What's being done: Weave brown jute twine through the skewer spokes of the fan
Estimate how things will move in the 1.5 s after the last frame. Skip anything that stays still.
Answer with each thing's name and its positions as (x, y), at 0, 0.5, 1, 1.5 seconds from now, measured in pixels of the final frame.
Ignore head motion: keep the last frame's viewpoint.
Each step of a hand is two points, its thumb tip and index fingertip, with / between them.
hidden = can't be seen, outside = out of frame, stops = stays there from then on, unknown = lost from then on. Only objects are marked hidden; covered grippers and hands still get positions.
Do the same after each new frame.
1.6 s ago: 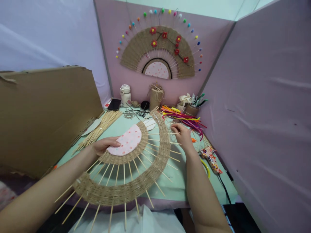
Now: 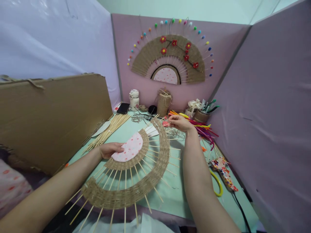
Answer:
right hand: (168, 121)/(169, 121) (161, 123)/(163, 124) (162, 120)/(163, 120) (163, 121)/(163, 121)

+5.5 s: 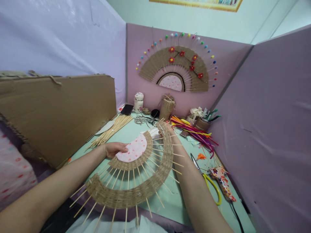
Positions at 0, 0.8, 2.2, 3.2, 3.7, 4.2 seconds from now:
woven jute fan with skewer spokes: (136, 155) (137, 160) (137, 156) (136, 164) (137, 163) (135, 161)
left hand: (127, 151)/(137, 148) (131, 156)/(141, 152) (129, 152)/(138, 148) (161, 127)/(159, 124) (163, 124)/(163, 121) (161, 123)/(161, 120)
right hand: (160, 122)/(160, 125) (167, 126)/(168, 127) (165, 126)/(164, 125) (164, 131)/(159, 129) (165, 127)/(162, 126) (171, 121)/(171, 122)

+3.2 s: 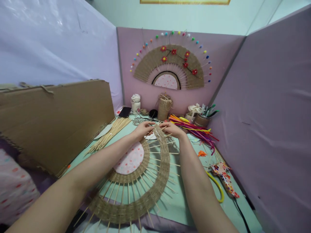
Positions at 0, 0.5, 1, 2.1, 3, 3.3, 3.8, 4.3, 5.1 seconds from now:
woven jute fan with skewer spokes: (135, 166) (135, 165) (133, 163) (127, 161) (122, 157) (122, 158) (121, 162) (131, 142) (131, 144)
loose brown jute twine: (171, 141) (170, 140) (172, 135) (167, 138) (168, 144) (166, 147) (167, 146) (171, 141) (171, 142)
left hand: (157, 127)/(156, 124) (159, 124)/(159, 121) (157, 123)/(157, 120) (148, 116)/(149, 115) (138, 113)/(140, 112) (137, 115)/(139, 113) (123, 147)/(123, 145) (131, 130)/(133, 130) (130, 132)/(133, 132)
right hand: (161, 131)/(157, 129) (162, 127)/(159, 126) (167, 120)/(167, 122) (161, 129)/(156, 129) (157, 130)/(155, 131) (155, 135)/(150, 134) (152, 138)/(148, 137) (163, 123)/(158, 120) (165, 120)/(161, 121)

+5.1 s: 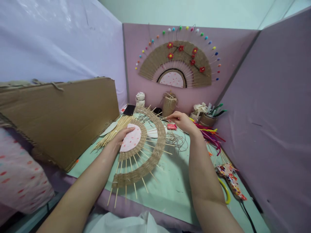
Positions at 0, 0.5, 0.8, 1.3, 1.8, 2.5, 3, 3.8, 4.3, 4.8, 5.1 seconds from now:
woven jute fan with skewer spokes: (136, 142) (135, 141) (135, 139) (136, 139) (136, 137) (136, 136) (136, 136) (135, 134) (135, 133) stops
left hand: (135, 130)/(138, 130) (133, 129)/(138, 128) (132, 128)/(136, 127) (133, 128)/(135, 126) (132, 127)/(134, 125) (131, 126)/(133, 123) (131, 125)/(129, 123) (129, 124)/(130, 122) unknown
right hand: (170, 119)/(167, 119) (167, 122)/(163, 121) (166, 121)/(164, 121) (170, 120)/(168, 121) (169, 119)/(168, 119) (166, 124)/(163, 123) (169, 121)/(169, 122) (166, 125)/(165, 126) (165, 126)/(164, 127) (167, 125)/(168, 128) (168, 126)/(167, 129)

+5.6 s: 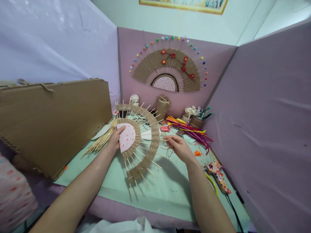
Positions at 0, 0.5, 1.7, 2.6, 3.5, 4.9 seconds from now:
woven jute fan with skewer spokes: (133, 137) (136, 135) (140, 127) (138, 125) (136, 123) (133, 123)
loose brown jute twine: (168, 145) (168, 145) (173, 145) (174, 142) (171, 144) (168, 143)
left hand: (126, 128)/(126, 125) (131, 126)/(132, 124) (139, 135)/(142, 131) (137, 132)/(140, 128) (137, 131)/(139, 127) (136, 129)/(137, 126)
right hand: (168, 138)/(164, 139) (167, 142)/(160, 138) (175, 132)/(169, 134) (177, 135)/(173, 132) (173, 138)/(169, 136) (165, 141)/(162, 143)

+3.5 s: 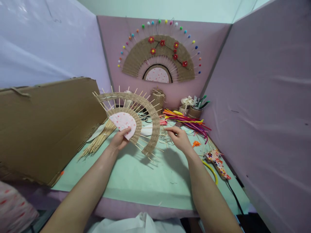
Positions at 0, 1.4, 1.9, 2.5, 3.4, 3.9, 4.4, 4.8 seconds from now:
woven jute fan with skewer spokes: (129, 120) (126, 120) (124, 119) (127, 113) (136, 117) (135, 118) (132, 117) (130, 116)
left hand: (132, 128)/(133, 124) (130, 127)/(131, 123) (130, 127)/(129, 123) (134, 121)/(134, 117) (141, 123)/(140, 119) (140, 123)/(139, 119) (139, 123)/(137, 120) (139, 122)/(136, 119)
right hand: (169, 131)/(165, 130) (160, 136)/(158, 137) (162, 136)/(162, 142) (165, 133)/(163, 135) (176, 137)/(168, 132) (176, 135)/(168, 135) (172, 136)/(168, 138) (172, 138)/(171, 136)

